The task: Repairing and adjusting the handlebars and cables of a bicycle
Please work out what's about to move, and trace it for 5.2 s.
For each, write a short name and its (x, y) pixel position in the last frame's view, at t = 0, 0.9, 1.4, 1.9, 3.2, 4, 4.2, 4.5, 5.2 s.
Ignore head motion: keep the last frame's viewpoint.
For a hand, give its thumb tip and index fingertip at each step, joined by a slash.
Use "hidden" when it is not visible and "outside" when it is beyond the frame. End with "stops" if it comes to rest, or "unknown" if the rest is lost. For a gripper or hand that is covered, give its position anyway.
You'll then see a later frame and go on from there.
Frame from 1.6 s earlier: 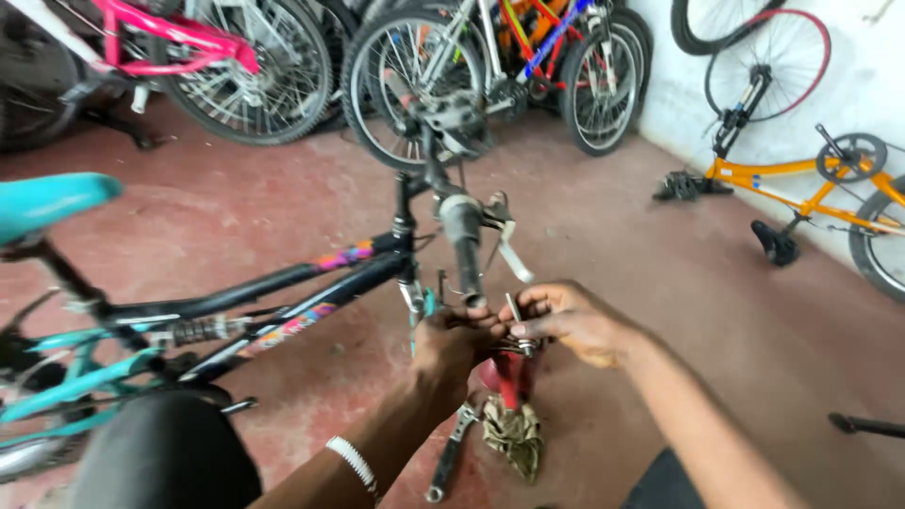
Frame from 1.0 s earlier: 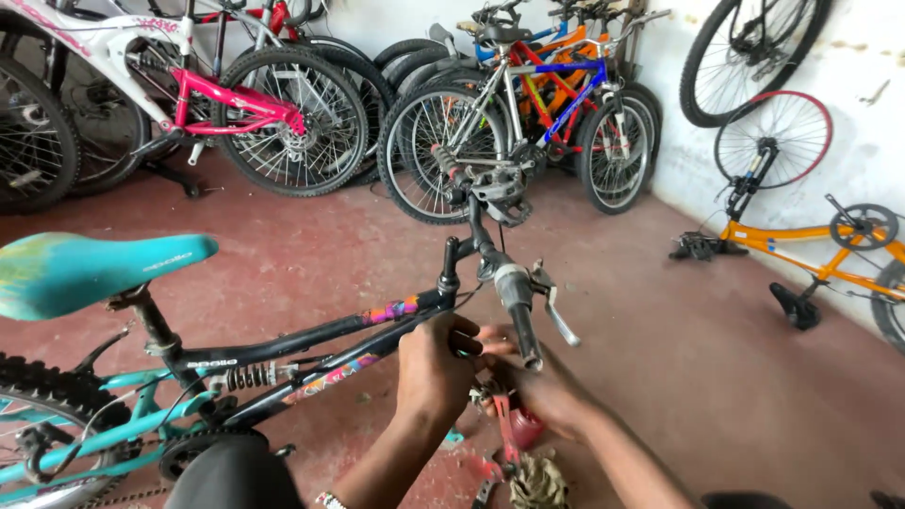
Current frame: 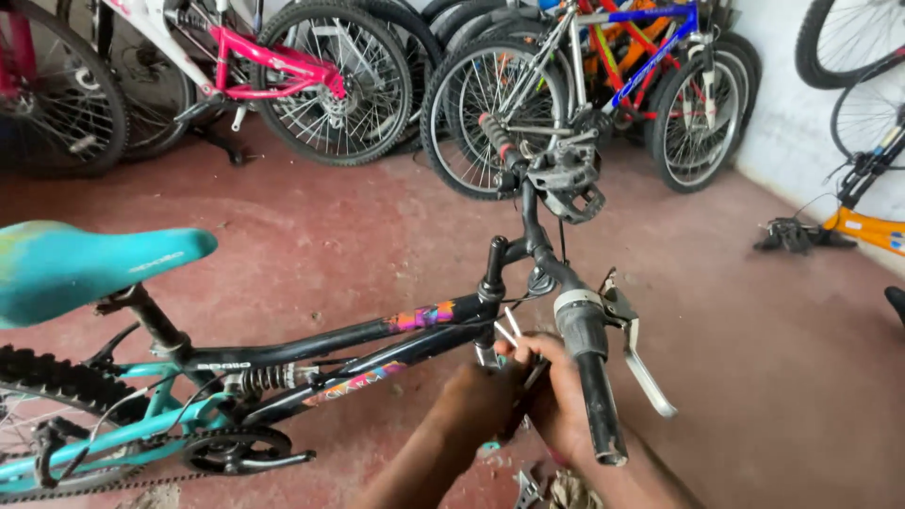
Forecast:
red folding hex key multi-tool: (526, 373) (531, 353) (539, 380) (518, 363) (517, 345) (490, 397) (478, 427) (578, 335) (499, 206)
black and teal bicycle: (371, 349) (371, 349) (371, 349) (371, 349) (371, 349) (371, 349) (371, 349) (343, 365) (357, 364)
left hand: (521, 358)/(521, 389) (532, 367)/(528, 377) (516, 357)/(500, 382) (508, 374)/(525, 375) (511, 359)/(511, 362) (456, 299)/(461, 306) (473, 282)/(468, 265) (487, 275)/(489, 266) (508, 259)/(506, 257)
right hand: (530, 349)/(526, 360) (524, 329)/(517, 340) (556, 334)/(551, 342) (529, 331)/(531, 344) (524, 308)/(506, 335) (497, 338)/(481, 360) (471, 414)/(459, 428) (477, 287)/(461, 281) (509, 207)/(505, 207)

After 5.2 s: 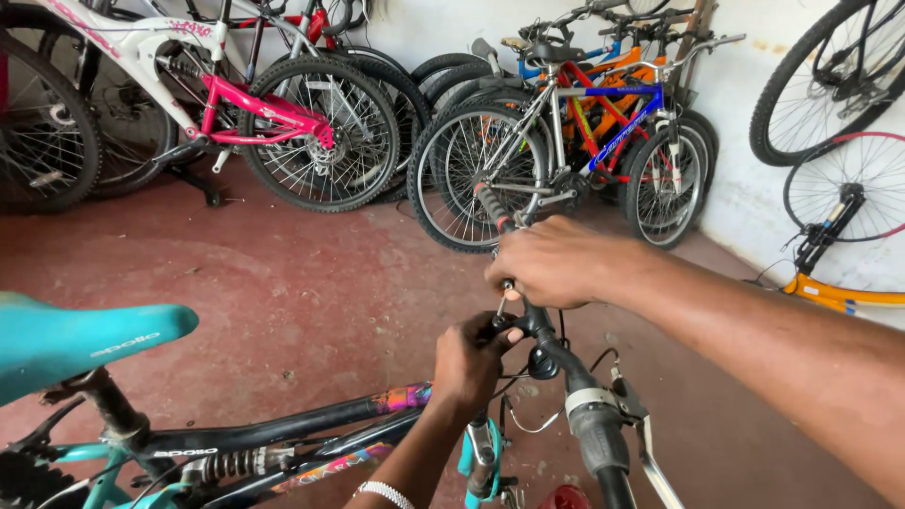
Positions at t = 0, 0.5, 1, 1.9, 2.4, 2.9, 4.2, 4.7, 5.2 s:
red folding hex key multi-tool: (509, 288) (512, 287) (502, 290) (501, 301) (504, 296) (538, 289) (501, 318) (558, 327) (552, 333)
right hand: (520, 291)/(514, 290) (516, 296)/(514, 294) (517, 309)/(526, 311) (509, 313)/(513, 312) (516, 312)/(523, 295) (500, 301)/(524, 306) (509, 327)/(518, 317) (521, 331)/(524, 311) (500, 319)/(521, 307)

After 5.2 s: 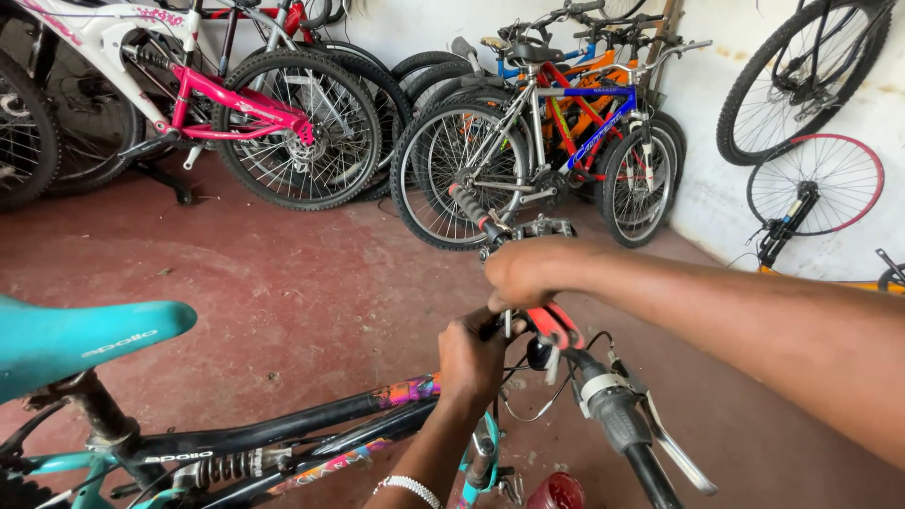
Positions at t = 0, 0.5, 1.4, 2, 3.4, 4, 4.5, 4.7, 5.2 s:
red folding hex key multi-tool: (550, 324) (500, 272) (478, 254) (527, 246) (507, 251) (511, 254) (518, 268) (515, 255) (521, 271)
black and teal bicycle: (349, 423) (352, 423) (343, 452) stops
left hand: (514, 334)/(512, 320) (509, 299)/(502, 286) (528, 292)/(510, 285) (521, 303)/(533, 279) (549, 282)/(531, 275) (550, 285)/(534, 283) (557, 289)/(540, 280) (539, 270)/(534, 278) (561, 300)/(521, 257)
right hand: (499, 311)/(518, 299) (496, 282)/(509, 300) (503, 245)/(501, 257) (501, 255)/(523, 240) (509, 244)/(507, 220) (508, 253)/(510, 240) (499, 202)/(549, 241) (503, 220)/(528, 232) (495, 230)/(531, 230)

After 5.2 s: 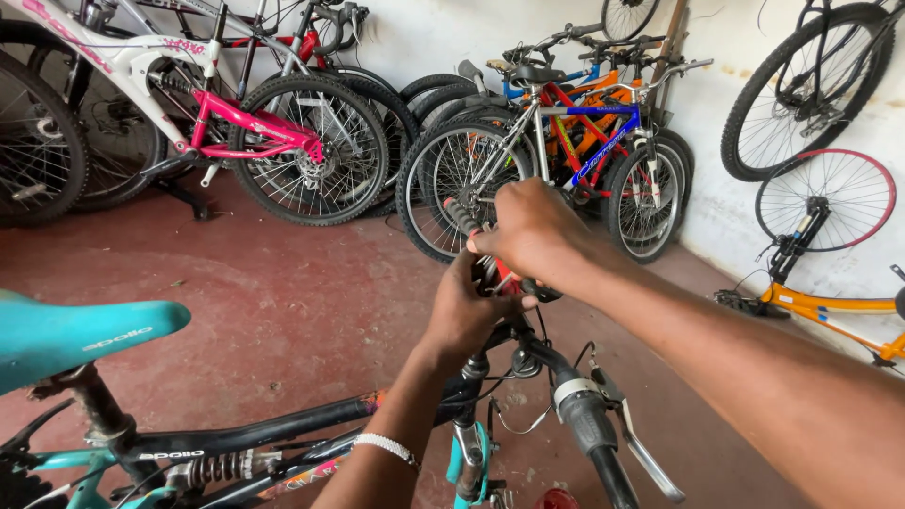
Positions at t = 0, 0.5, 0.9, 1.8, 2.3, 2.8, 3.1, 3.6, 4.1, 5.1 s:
red folding hex key multi-tool: (501, 276) (496, 269) (498, 255) (495, 270) (492, 270) (513, 271) (514, 266) (501, 269) stops
left hand: (537, 303)/(503, 263) (505, 296)/(510, 273) (524, 273)/(518, 273) (536, 288)/(520, 276) (526, 284)/(508, 273) (509, 272)/(517, 265) (527, 272)/(526, 273) (532, 288)/(520, 277) (530, 295)/(507, 276) (536, 288)/(520, 288)
right hand: (475, 237)/(509, 238) (490, 237)/(524, 243) (497, 260)/(498, 235) (481, 220)/(530, 251) (503, 250)/(511, 255) (514, 227)/(547, 251) (506, 249)/(515, 237) (491, 230)/(519, 245) (479, 242)/(518, 246) (489, 265)/(485, 237)

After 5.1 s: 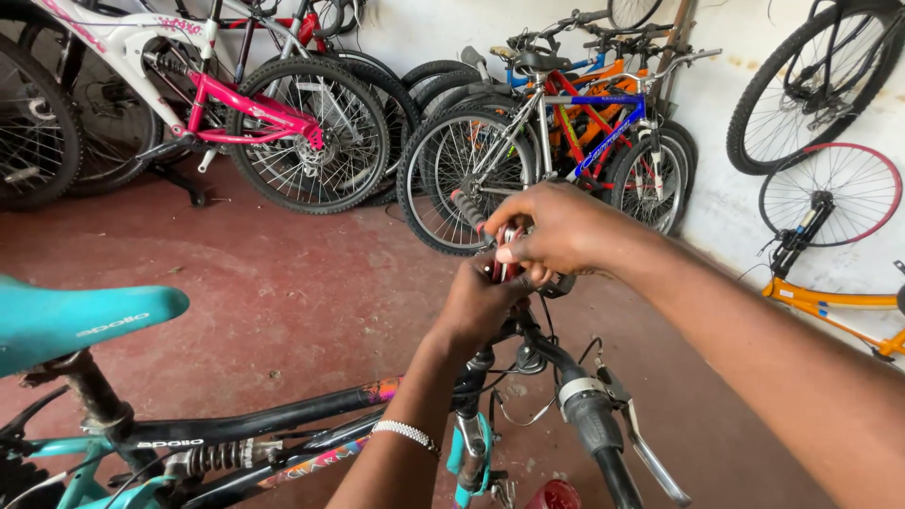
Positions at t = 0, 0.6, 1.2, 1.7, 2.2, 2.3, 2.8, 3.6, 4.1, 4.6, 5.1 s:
red folding hex key multi-tool: (508, 254) (490, 251) (528, 246) (517, 314) (547, 265) (574, 306) (501, 308) (511, 267) (524, 269) (543, 289) (548, 288)
black and teal bicycle: (337, 424) (337, 424) (353, 432) (362, 441) (361, 439) (361, 439) (354, 439) (352, 442) (348, 443) (357, 441) (357, 441)
left hand: (550, 278)/(533, 277) (515, 270)/(502, 265) (573, 286)/(536, 262) (551, 315)/(540, 299) (552, 297)/(543, 270) (555, 310)/(568, 291) (531, 294)/(514, 282) (504, 268)/(521, 285) (529, 266)/(528, 288) (527, 274)/(531, 290) (473, 244)/(484, 270)
right hand: (503, 253)/(499, 224) (497, 259)/(525, 255) (548, 347)/(557, 341) (551, 353)/(557, 337) (546, 357)/(552, 340) (546, 354)/(552, 341) (541, 352)/(553, 336) (549, 348)/(553, 333) (544, 347)/(550, 337) (546, 307)/(538, 272) (553, 328)/(565, 302)

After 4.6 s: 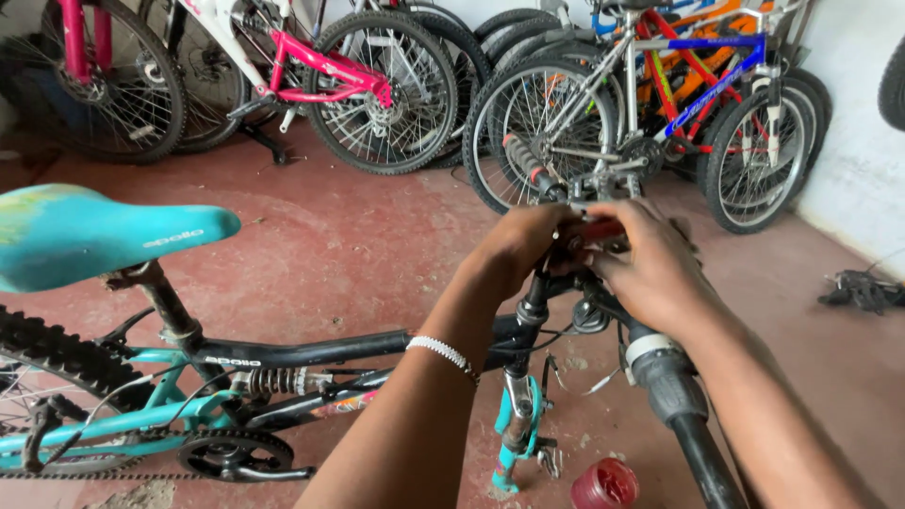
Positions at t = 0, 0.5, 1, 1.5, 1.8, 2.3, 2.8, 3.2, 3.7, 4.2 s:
red folding hex key multi-tool: (591, 235) (597, 232) (602, 246) (604, 243) (587, 200) (547, 189) (541, 207) (527, 227) (529, 238) (540, 235)
left hand: (575, 219)/(578, 237) (513, 182)/(526, 214) (598, 214)/(583, 220) (600, 207)/(591, 225) (596, 249)/(582, 233) (586, 255)/(555, 237) (579, 293)/(555, 244) (553, 242)/(545, 233) (550, 243)/(530, 248) (560, 233)/(542, 232)
right hand: (592, 253)/(586, 213) (598, 276)/(615, 248) (601, 226)/(620, 234) (602, 267)/(612, 244) (608, 209)/(625, 214) (544, 218)/(557, 180) (573, 222)/(559, 189) (577, 267)/(597, 253) (573, 307)/(570, 286) (590, 296)/(587, 272)

